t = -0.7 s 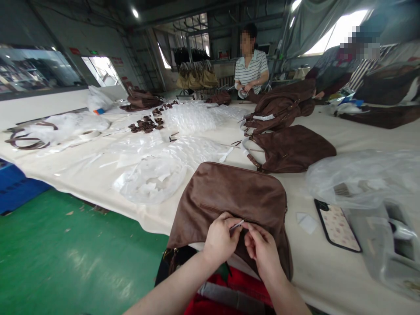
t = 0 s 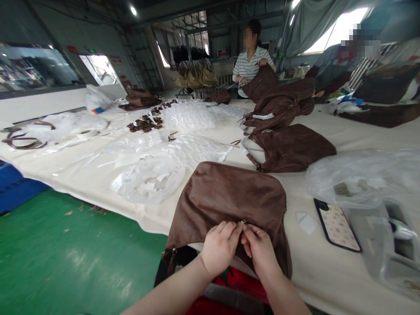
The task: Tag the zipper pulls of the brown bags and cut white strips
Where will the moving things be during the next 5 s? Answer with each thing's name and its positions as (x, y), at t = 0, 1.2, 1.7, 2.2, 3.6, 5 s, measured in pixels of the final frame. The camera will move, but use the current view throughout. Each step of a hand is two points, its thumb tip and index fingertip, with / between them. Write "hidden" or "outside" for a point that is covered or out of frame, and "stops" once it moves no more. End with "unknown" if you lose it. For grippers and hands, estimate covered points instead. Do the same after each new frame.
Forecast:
small white paper wrap: (240, 224) hidden hidden (238, 224) (240, 232) (243, 232)
right hand: (242, 224)/(242, 236) outside outside (328, 251)/(323, 251) (239, 232)/(240, 240) (243, 240)/(241, 243)

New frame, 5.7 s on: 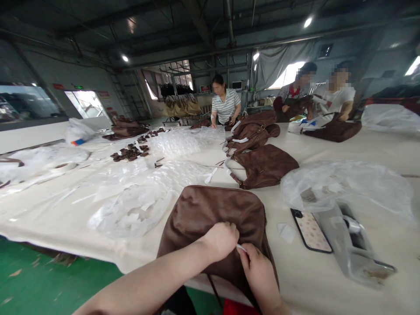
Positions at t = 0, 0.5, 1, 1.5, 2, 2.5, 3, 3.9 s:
small white paper wrap: (240, 248) (238, 240) (237, 242) (239, 242) (231, 246) (237, 244) (236, 237) hidden
left hand: (234, 240)/(233, 241) (234, 241)/(232, 238) (235, 240)/(230, 236) (235, 237)/(234, 236) (226, 229)/(228, 232) (230, 236)/(231, 236) (235, 240)/(232, 236) (215, 259)/(215, 214)
right hand: (242, 250)/(241, 252) (240, 241)/(237, 249) (243, 249)/(239, 246) (238, 247)/(240, 239) (234, 250)/(228, 242) (240, 247)/(239, 251) (241, 238)/(242, 246) (232, 245)/(226, 242)

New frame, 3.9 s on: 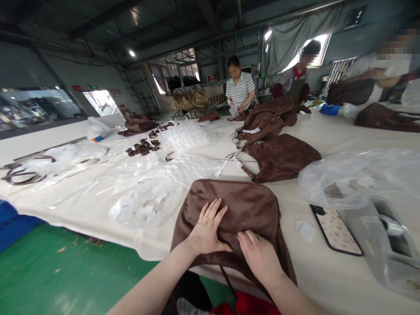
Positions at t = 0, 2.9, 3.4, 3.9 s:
brown leather shoulder bag: (231, 219) hidden hidden (239, 216)

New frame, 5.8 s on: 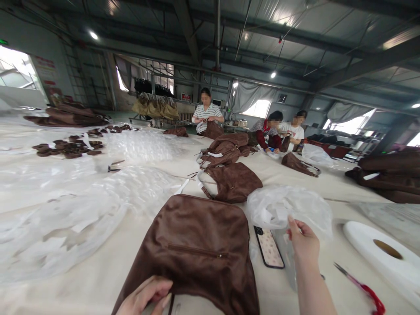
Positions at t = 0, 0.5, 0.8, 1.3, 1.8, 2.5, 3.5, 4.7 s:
brown leather shoulder bag: (197, 245) (197, 245) (197, 245) (197, 245) (197, 245) (166, 262) (161, 266) (171, 257)
long white paper strip: hidden (278, 218) (278, 231) (264, 256) outside outside outside outside
right hand: (288, 219)/(288, 223) (281, 217)/(279, 216) (282, 238)/(282, 236) (270, 255)/(269, 250) outside outside outside outside

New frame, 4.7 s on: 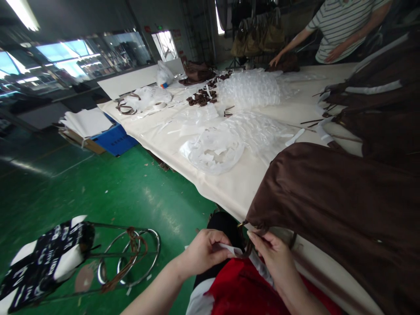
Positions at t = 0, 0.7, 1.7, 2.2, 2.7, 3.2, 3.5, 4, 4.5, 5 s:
brown leather shoulder bag: (345, 210) (359, 214) (357, 215) (361, 215) (372, 218) (378, 217) (378, 216) stops
long white paper strip: (230, 250) (228, 253) (228, 252) (238, 244) (246, 235) (248, 234) (247, 234) (244, 239) (248, 235) (251, 230)
left hand: (235, 254)/(230, 254) (231, 253)/(229, 259) (231, 248)/(231, 256) (237, 240)/(236, 252) (245, 233)/(244, 245) (248, 233)/(250, 239) (249, 233)/(248, 243) (256, 243)/(256, 242) (245, 234)/(251, 227) (247, 230)/(248, 226)
right hand: (251, 233)/(249, 235) (257, 230)/(257, 237) (252, 236)/(247, 242) (256, 230)/(255, 240) (260, 236)/(256, 232) (266, 241)/(258, 227) (267, 239)/(258, 229) (262, 237)/(255, 229) (263, 237)/(255, 230) (263, 237)/(255, 234)

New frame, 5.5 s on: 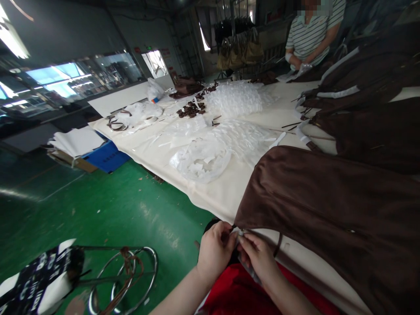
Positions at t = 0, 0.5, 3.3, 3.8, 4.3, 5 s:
long white paper strip: (238, 233) (238, 233) hidden (238, 237) (237, 238) (237, 241)
left hand: (233, 234)/(233, 235) (234, 235)/(236, 243) unknown

